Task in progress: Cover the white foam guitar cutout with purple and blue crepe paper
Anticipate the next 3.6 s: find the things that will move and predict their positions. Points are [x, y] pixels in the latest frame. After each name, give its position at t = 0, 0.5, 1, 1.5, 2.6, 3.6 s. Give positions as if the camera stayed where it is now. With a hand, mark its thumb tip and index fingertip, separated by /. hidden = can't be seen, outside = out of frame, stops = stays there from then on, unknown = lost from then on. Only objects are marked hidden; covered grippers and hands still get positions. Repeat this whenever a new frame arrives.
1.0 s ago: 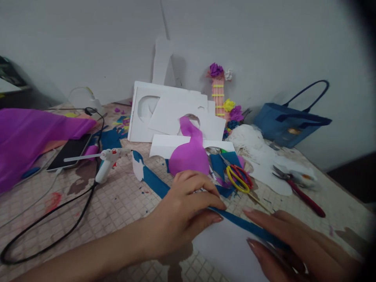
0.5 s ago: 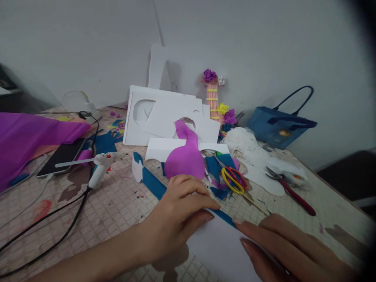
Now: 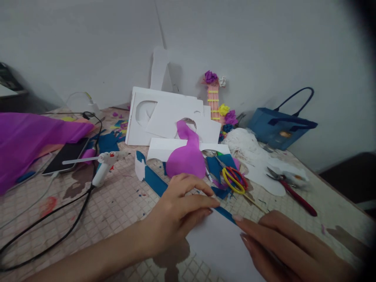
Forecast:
blue crepe paper strip: [226, 215] [240, 219] [259, 222] [243, 212] [221, 206] [233, 212]
left hand: [209, 207]/[222, 205] [207, 207]/[221, 205] [207, 209]/[221, 207] [206, 210]/[219, 208] [202, 214]/[217, 207] [199, 210]/[212, 201]

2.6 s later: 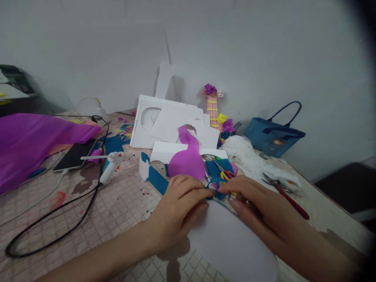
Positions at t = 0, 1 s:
blue crepe paper strip: [220, 195] [230, 202]
right hand: [233, 200]/[219, 192] [245, 214]/[241, 211]

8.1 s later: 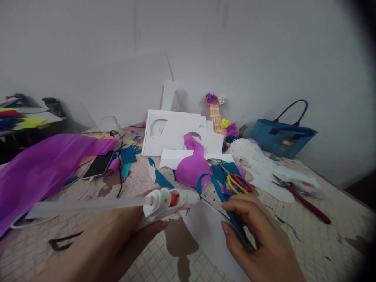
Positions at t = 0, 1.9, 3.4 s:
white foam guitar cutout with blue neck: [207, 226] [202, 223] [197, 221]

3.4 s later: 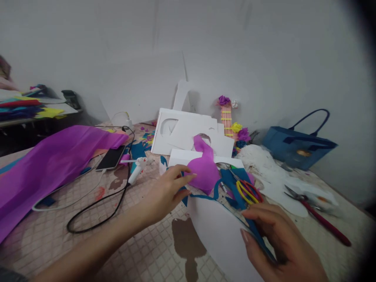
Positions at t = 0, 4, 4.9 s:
white foam guitar cutout with blue neck: [214, 226] [227, 228] [212, 224]
blue crepe paper strip: [232, 190] [249, 223] [205, 201]
left hand: [188, 188]/[199, 182] [213, 205]/[213, 192] [210, 208]/[210, 186]
right hand: [249, 230]/[246, 218] [305, 274]/[308, 255] [231, 226]/[213, 205]

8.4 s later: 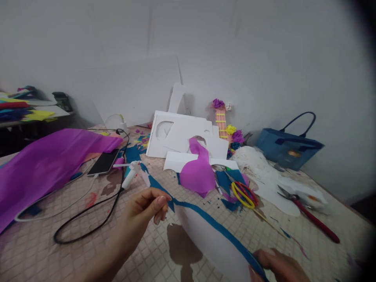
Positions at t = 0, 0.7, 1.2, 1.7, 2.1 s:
white foam guitar cutout with blue neck: [203, 233] [196, 197] stops
blue crepe paper strip: [220, 228] [210, 182] [210, 180] stops
left hand: [167, 196]/[169, 202] [176, 185]/[172, 194] [178, 194]/[177, 185] [175, 190]/[174, 193] [175, 195]/[174, 198]

